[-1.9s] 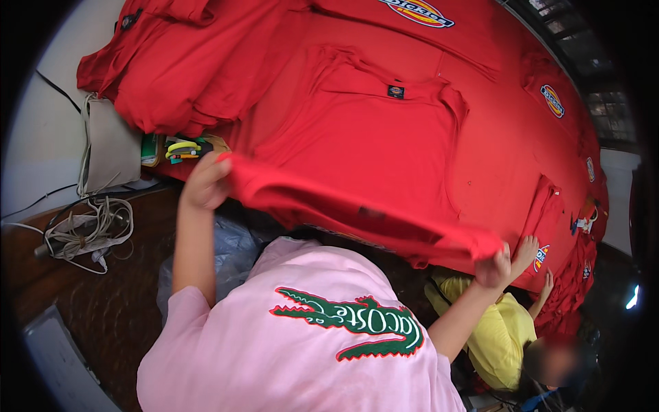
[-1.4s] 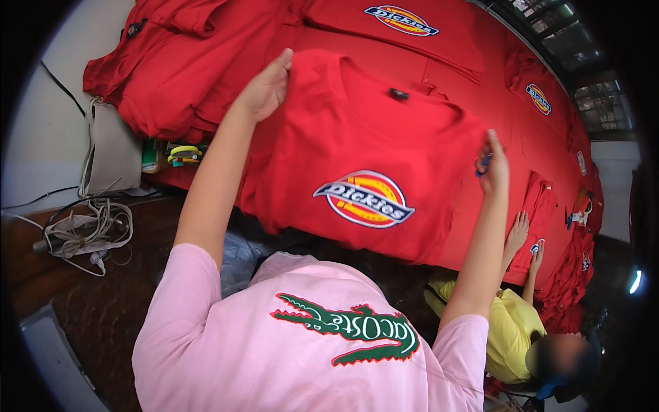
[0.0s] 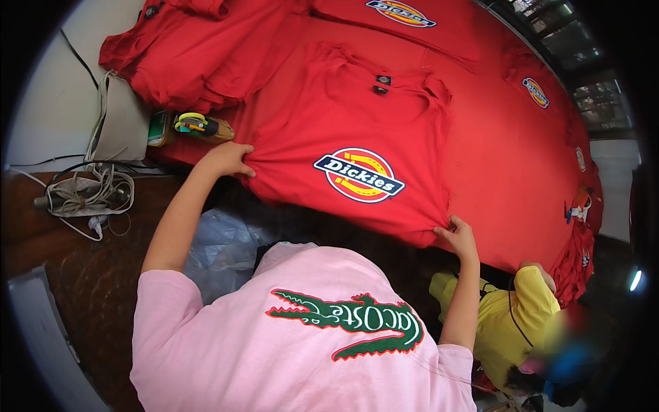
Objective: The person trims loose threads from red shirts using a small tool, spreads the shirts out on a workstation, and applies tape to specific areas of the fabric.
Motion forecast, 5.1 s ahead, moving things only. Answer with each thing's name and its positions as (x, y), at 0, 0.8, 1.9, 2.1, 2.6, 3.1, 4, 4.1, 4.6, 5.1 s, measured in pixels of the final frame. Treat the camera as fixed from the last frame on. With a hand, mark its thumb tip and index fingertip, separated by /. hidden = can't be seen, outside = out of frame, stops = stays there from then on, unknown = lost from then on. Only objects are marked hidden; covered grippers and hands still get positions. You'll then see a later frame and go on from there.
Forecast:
red Dickies logo shirt: (358, 160) (381, 255) (369, 124) (360, 138) (360, 139) (359, 133) (368, 128) stops
blue thread snips: (452, 228) (532, 294) hidden hidden (408, 124) (433, 136) (469, 158) stops
left hand: (249, 175)/(247, 155) (184, 215)/(178, 190) (241, 133)/(245, 132) (246, 157)/(248, 155) (336, 121)/(336, 92) (322, 77)/(322, 56) (379, 220)/(417, 231) (404, 226)/(434, 241) (516, 154)/(526, 203) (507, 178)/(526, 223)
right hand: (439, 231)/(450, 228) (513, 293)/(526, 286) (464, 184)/(468, 181) (443, 205)/(449, 201) (415, 126)/(414, 104) (428, 106)/(430, 92) (464, 172)/(476, 165) stops

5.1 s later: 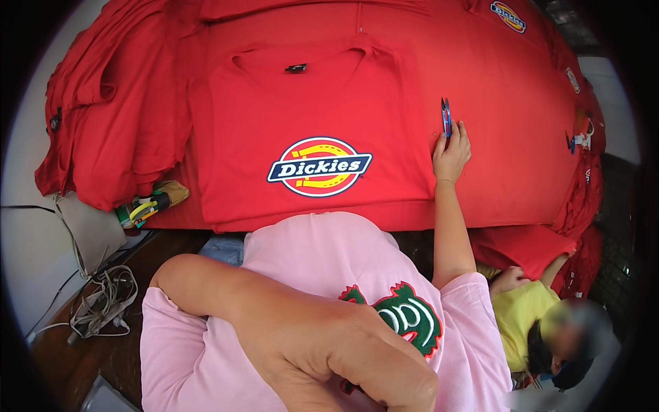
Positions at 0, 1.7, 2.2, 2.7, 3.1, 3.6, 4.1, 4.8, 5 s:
red Dickies logo shirt: (314, 136) (314, 136) (314, 136) (314, 136) (314, 136) (306, 135) (308, 135) (308, 132) (306, 119)

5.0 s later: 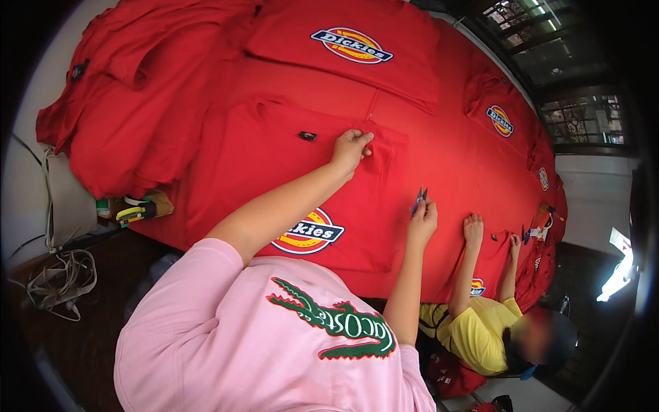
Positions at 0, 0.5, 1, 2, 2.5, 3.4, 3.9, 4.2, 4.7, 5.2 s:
red Dickies logo shirt: (299, 180) (283, 188) (279, 190) (279, 184) (276, 183) (293, 197) (312, 242) (351, 313) outside (363, 36)
blue thread snips: (419, 201) (363, 175) (381, 171) (380, 164) (365, 170) (410, 243) stops
left hand: (374, 136)/(370, 137) (350, 165)/(351, 160) (348, 164)/(349, 160) (347, 160)/(351, 155) (348, 159)/(353, 154) (194, 233)/(187, 227) (150, 244)/(150, 236) (63, 252)/(31, 168) unknown
right hand: (420, 201)/(419, 199) (354, 174)/(358, 172) (367, 171)/(375, 170) (369, 162)/(374, 158) (361, 170)/(370, 166) (400, 244)/(406, 245) (451, 289)/(453, 282) (552, 298)/(563, 280) (588, 106)/(579, 97) (444, 101)/(449, 107)

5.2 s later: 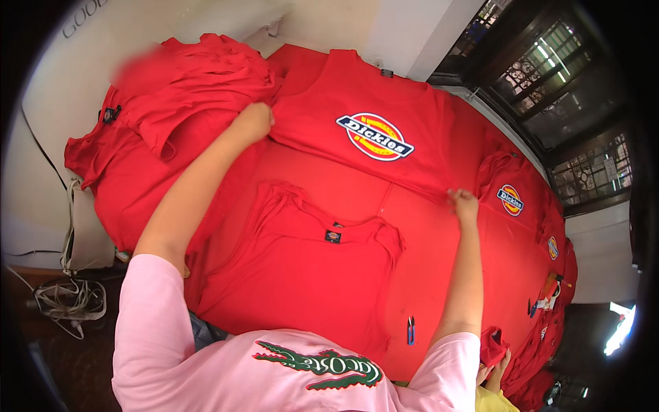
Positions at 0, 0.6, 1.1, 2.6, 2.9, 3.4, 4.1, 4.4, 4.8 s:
red Dickies logo shirt: (373, 124) (362, 139) stops
red Dickies logo shirt: (309, 283) (309, 283) (309, 283) (312, 308) (312, 312) (299, 327) (294, 324) (291, 327) (302, 319)
left hand: (259, 121)/(266, 120) (226, 278)/(223, 271) (216, 288)/(209, 286) (274, 226)/(273, 225) (262, 241)/(261, 234) (218, 315)/(220, 312) (214, 310)/(208, 302) (210, 308)/(204, 306) (194, 202)/(192, 195)
right hand: (449, 187)/(454, 192) (409, 333)/(419, 325) (378, 329)/(384, 328) (414, 266)/(408, 263) (411, 272)/(405, 266) (380, 351)/(380, 345) (374, 355)/(378, 353) (381, 361)/(384, 357) (468, 301)/(470, 293)

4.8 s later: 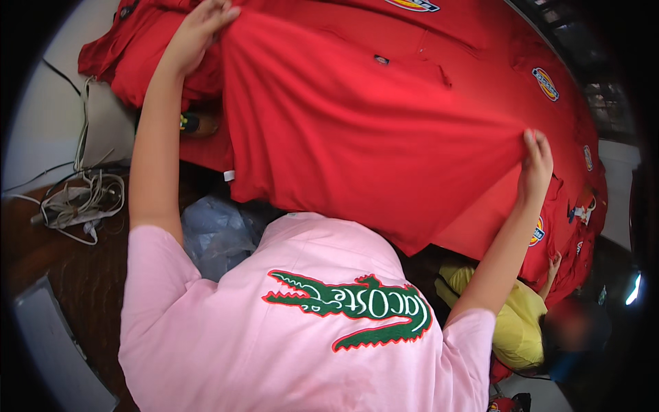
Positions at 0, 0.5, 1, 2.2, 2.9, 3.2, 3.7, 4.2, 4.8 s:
red Dickies logo shirt: (355, 139) (368, 122) (362, 129) (373, 86) (375, 87) (377, 87) (368, 120) (359, 113) (351, 117)
left hand: (239, 15)/(236, 13) (288, 107)/(292, 94) (289, 195)/(291, 161) (297, 104)/(298, 89) (300, 116)/(305, 92) (284, 113)/(288, 108) (303, 176)/(307, 164) (320, 169)/(320, 138) (241, 160)/(226, 142)
right hand: (531, 140)/(531, 135) (450, 167)/(452, 160) (433, 231)/(432, 220) (430, 154)/(440, 139) (450, 155)/(458, 144) (457, 179)/(460, 176) (418, 212)/(421, 208) (402, 200)/(399, 191) (400, 193)/(402, 189)

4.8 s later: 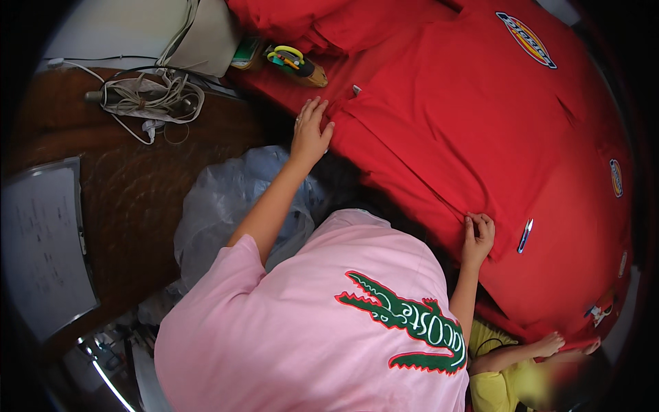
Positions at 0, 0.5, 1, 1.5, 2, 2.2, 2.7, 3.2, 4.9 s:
red Dickies logo shirt: (453, 129) (474, 124) (509, 99) (527, 153) (452, 152) (557, 207) (511, 277) (527, 119) hidden
left hand: (334, 124)/(326, 101) (423, 198)/(433, 188) (450, 155)/(466, 152) (592, 164)/(599, 180) (463, 158)/(479, 122) (493, 211)/(513, 177) (442, 195)/(454, 199) (341, 97)/(347, 78) unknown
right hand: (469, 219)/(472, 215) (470, 217)/(474, 213) (522, 210)/(519, 207) (529, 165)/(561, 157) (602, 279)/(632, 249) unknown

